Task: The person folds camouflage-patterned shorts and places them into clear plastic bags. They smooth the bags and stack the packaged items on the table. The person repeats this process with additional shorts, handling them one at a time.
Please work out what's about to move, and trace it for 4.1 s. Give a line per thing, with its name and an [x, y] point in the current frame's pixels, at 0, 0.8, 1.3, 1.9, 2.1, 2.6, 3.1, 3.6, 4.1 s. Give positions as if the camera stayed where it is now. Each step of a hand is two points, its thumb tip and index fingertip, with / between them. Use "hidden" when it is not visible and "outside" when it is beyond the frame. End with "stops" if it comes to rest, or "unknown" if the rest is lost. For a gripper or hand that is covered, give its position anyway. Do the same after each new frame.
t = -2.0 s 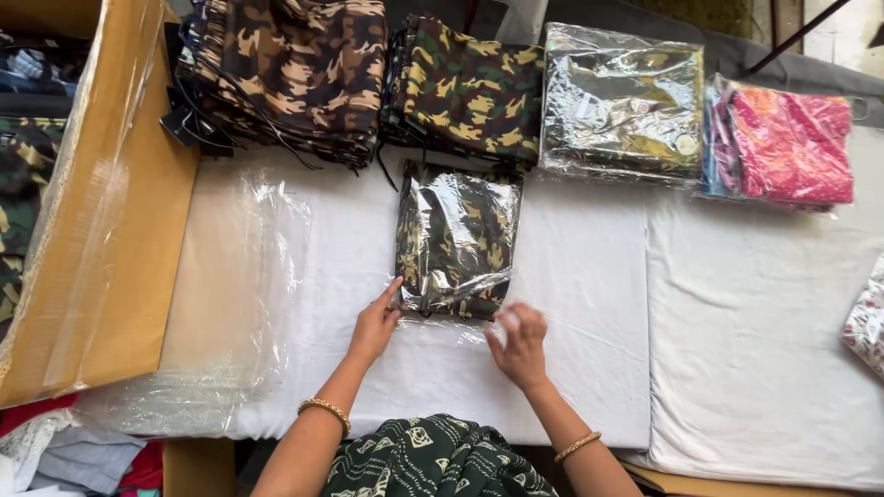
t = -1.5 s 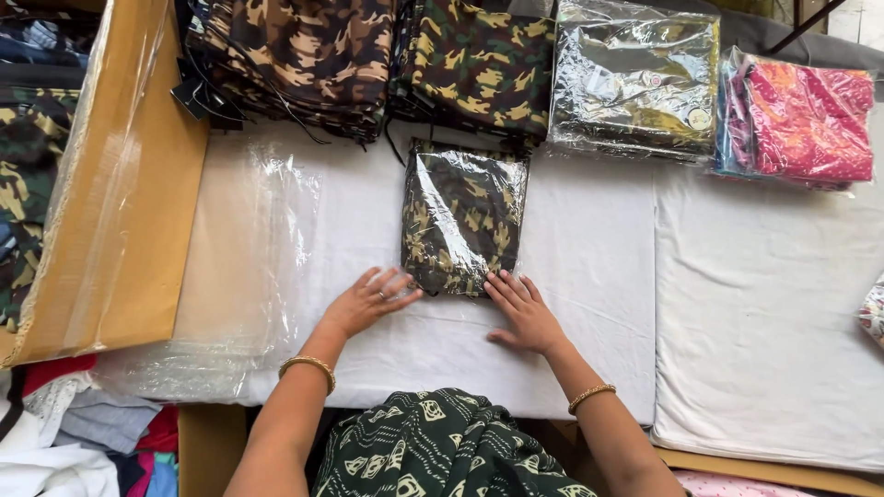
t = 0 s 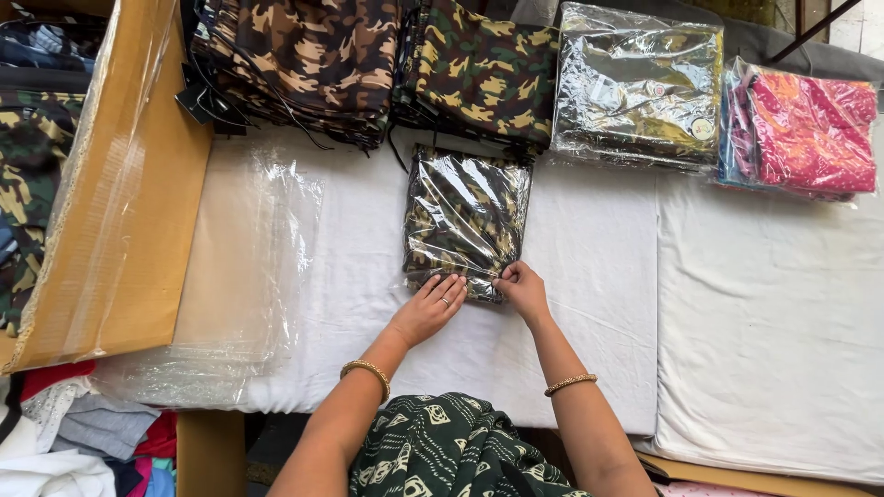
bagged green camouflage shorts: [467, 224] [465, 201] [463, 236] [459, 237] [461, 238] [461, 239] [460, 245] [461, 234] [606, 122]
left hand: [449, 309]/[466, 290] [432, 222]/[452, 195] [417, 248]/[400, 215] [453, 226]/[448, 191] [456, 227]/[446, 189] [456, 225]/[447, 188] [438, 221]/[428, 193] [404, 226]/[386, 224] [547, 139]/[542, 113]
right hand: [494, 281]/[504, 279] [474, 248]/[481, 231] [516, 255]/[513, 253] [482, 230]/[501, 200] [481, 229]/[499, 199] [481, 227]/[498, 196] [496, 230]/[514, 204] [509, 248]/[524, 239] [685, 140]/[692, 123]

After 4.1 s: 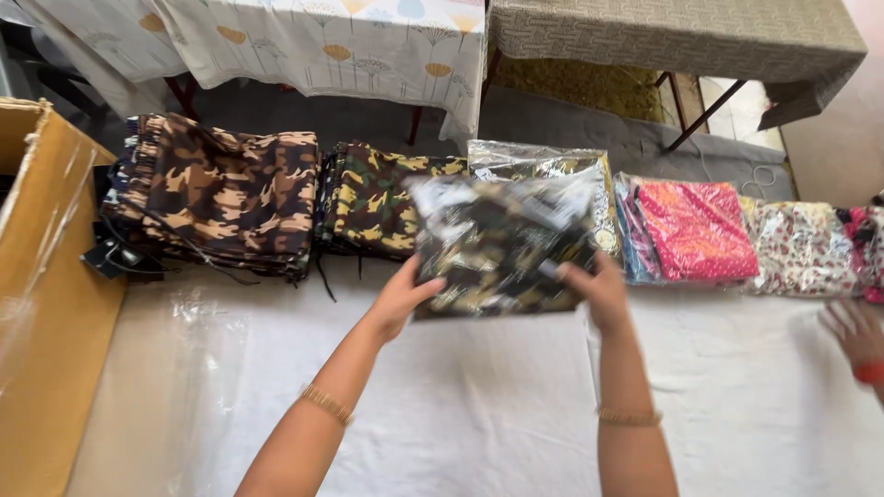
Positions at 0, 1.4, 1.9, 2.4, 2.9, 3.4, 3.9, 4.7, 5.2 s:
bagged green camouflage shorts: [503, 246] [531, 198] [540, 192] stops
clear plastic bag: [173, 393] [173, 393] [173, 393] [173, 393] [173, 393] [181, 398] [199, 398] [346, 367] [376, 351]
left hand: [440, 280]/[437, 252] [522, 198]/[506, 171] [357, 415]/[358, 380] outside outside [181, 382]/[159, 368] [253, 434]/[264, 412] [364, 451]/[369, 404] [367, 442]/[387, 412]
right hand: [563, 269]/[570, 249] [554, 189]/[566, 165] [408, 402]/[402, 369] [395, 430]/[392, 397] [381, 431]/[383, 396] [375, 429]/[378, 394] [382, 430]/[385, 393] [380, 438]/[410, 406] [443, 419]/[451, 417]

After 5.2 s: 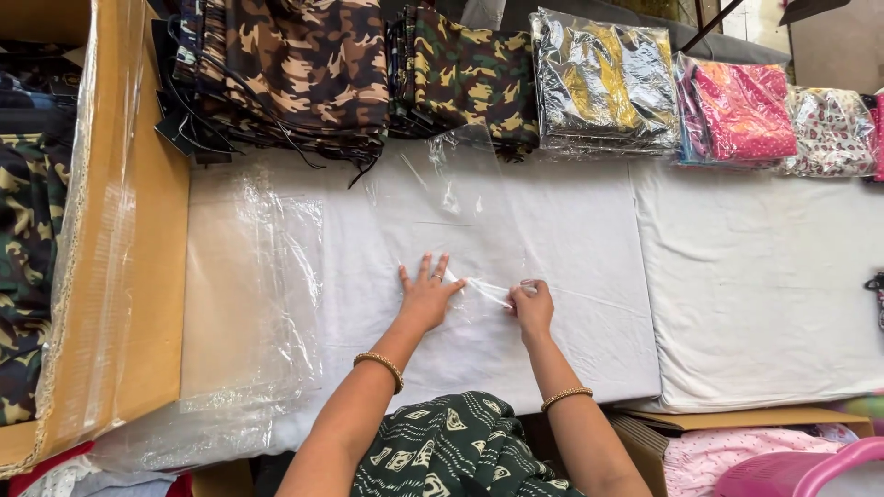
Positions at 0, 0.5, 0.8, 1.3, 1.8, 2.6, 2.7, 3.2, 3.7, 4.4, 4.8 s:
clear plastic bag: [449, 228] [446, 232] [426, 220] [452, 235] [435, 234] [422, 217] [419, 217] [431, 238] [455, 240] stops
brown camouflage shorts: [297, 58] [297, 58] [297, 58] [297, 58] [297, 58] [302, 44] [303, 45] [353, 109] [476, 229] [472, 232] [463, 237]
left hand: [447, 307]/[464, 281] [467, 286]/[471, 280] [464, 280]/[471, 254] [483, 255]/[474, 222] [442, 249]/[432, 216] [443, 252]/[431, 219] [442, 252]/[431, 219] [440, 253]/[428, 220] [439, 279]/[437, 277] [416, 291]/[407, 273] [422, 295]/[407, 276]
right hand: [514, 287]/[520, 285] [529, 274]/[511, 266] [472, 294]/[466, 272] [428, 256]/[437, 226] [431, 358]/[419, 341] [366, 77]/[389, 68] [351, 68]/[370, 69] [403, 168]/[410, 157] [520, 262]/[521, 254] [433, 280]/[440, 248] [489, 232]/[482, 218]

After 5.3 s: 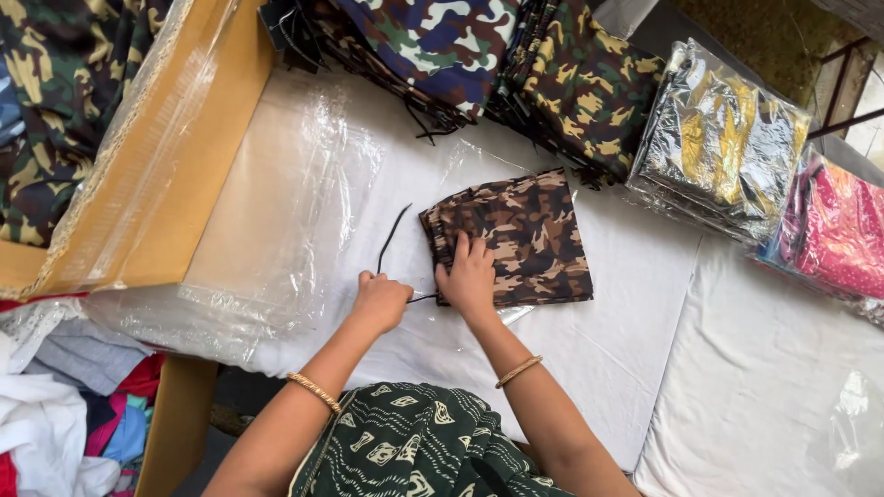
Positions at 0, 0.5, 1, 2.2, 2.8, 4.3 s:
left hand: [397, 300]/[405, 300] [427, 243]/[430, 238] [464, 282]/[467, 277] [460, 254]/[468, 252] [447, 255]/[454, 250] [442, 245]/[439, 243]
right hand: [440, 269]/[465, 234] [481, 251]/[480, 237] [483, 256]/[481, 241] [501, 261]/[503, 251] [463, 273]/[473, 246] [519, 270]/[517, 255]

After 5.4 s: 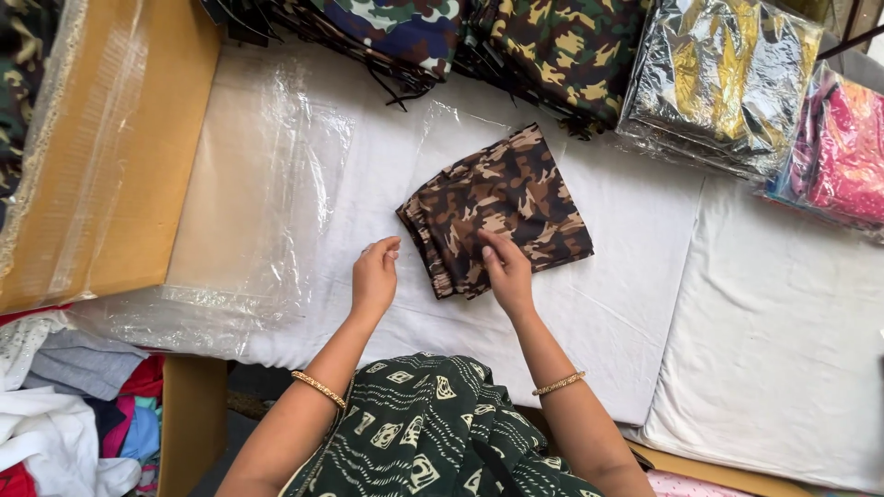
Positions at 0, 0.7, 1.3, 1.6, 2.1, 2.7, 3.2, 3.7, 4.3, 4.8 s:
clear plastic bag: [483, 204] [483, 204] [483, 204] [466, 233] [466, 193] [418, 224] [428, 225] [474, 252] [539, 260] [549, 279]
brown camouflage shorts: [495, 213] [512, 229] [510, 212] [509, 221] [586, 284] [556, 277] [519, 319] [498, 302] [513, 253] [508, 238]
left hand: [397, 251]/[404, 237] [459, 255]/[440, 218] [501, 282]/[491, 240] [489, 321]/[502, 287] [452, 268]/[458, 258] [453, 267]/[465, 231] [458, 279]/[485, 258] [497, 308]/[543, 289] [546, 359]/[590, 353] [537, 364]/[571, 359]
right hand: [483, 249]/[480, 230] [518, 271]/[523, 267] [499, 233]/[507, 221] [516, 240]/[515, 215] [582, 313]/[587, 284] [556, 329]/[558, 296] [542, 331]/[514, 320] [512, 314]/[507, 297] [507, 292]/[523, 254] [489, 269]/[490, 250]

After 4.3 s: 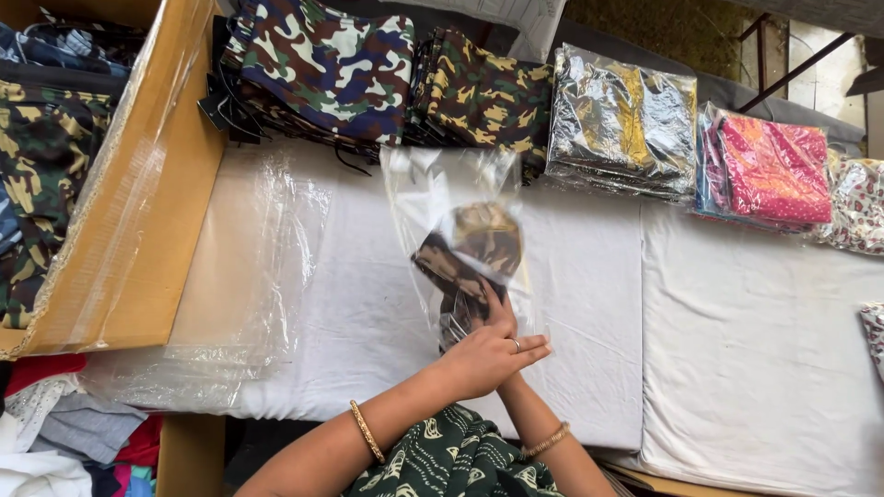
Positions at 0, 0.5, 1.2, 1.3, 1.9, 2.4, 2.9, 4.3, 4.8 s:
clear plastic bag: [456, 248] [457, 261] [434, 253] [432, 254] [419, 204] [395, 158] [445, 244] [462, 263] [466, 257]
brown camouflage shorts: [470, 273] [468, 264] [457, 263] [457, 265] [464, 261] [465, 253] [470, 273] stops
left hand: [510, 361]/[548, 349] [503, 366]/[532, 357] [480, 362]/[526, 343] [476, 361]/[520, 341] [465, 337]/[473, 323] [468, 329]/[476, 315] [445, 368]/[436, 320] [447, 395]/[451, 373] [449, 396]/[459, 360]
right hand: [470, 309]/[479, 273] [455, 294]/[455, 278] [466, 289]/[468, 260] [469, 293]/[463, 264] [479, 236]/[507, 223] [473, 214]/[498, 194] [461, 298]/[461, 276] [471, 335]/[454, 316] [458, 324]/[457, 295]

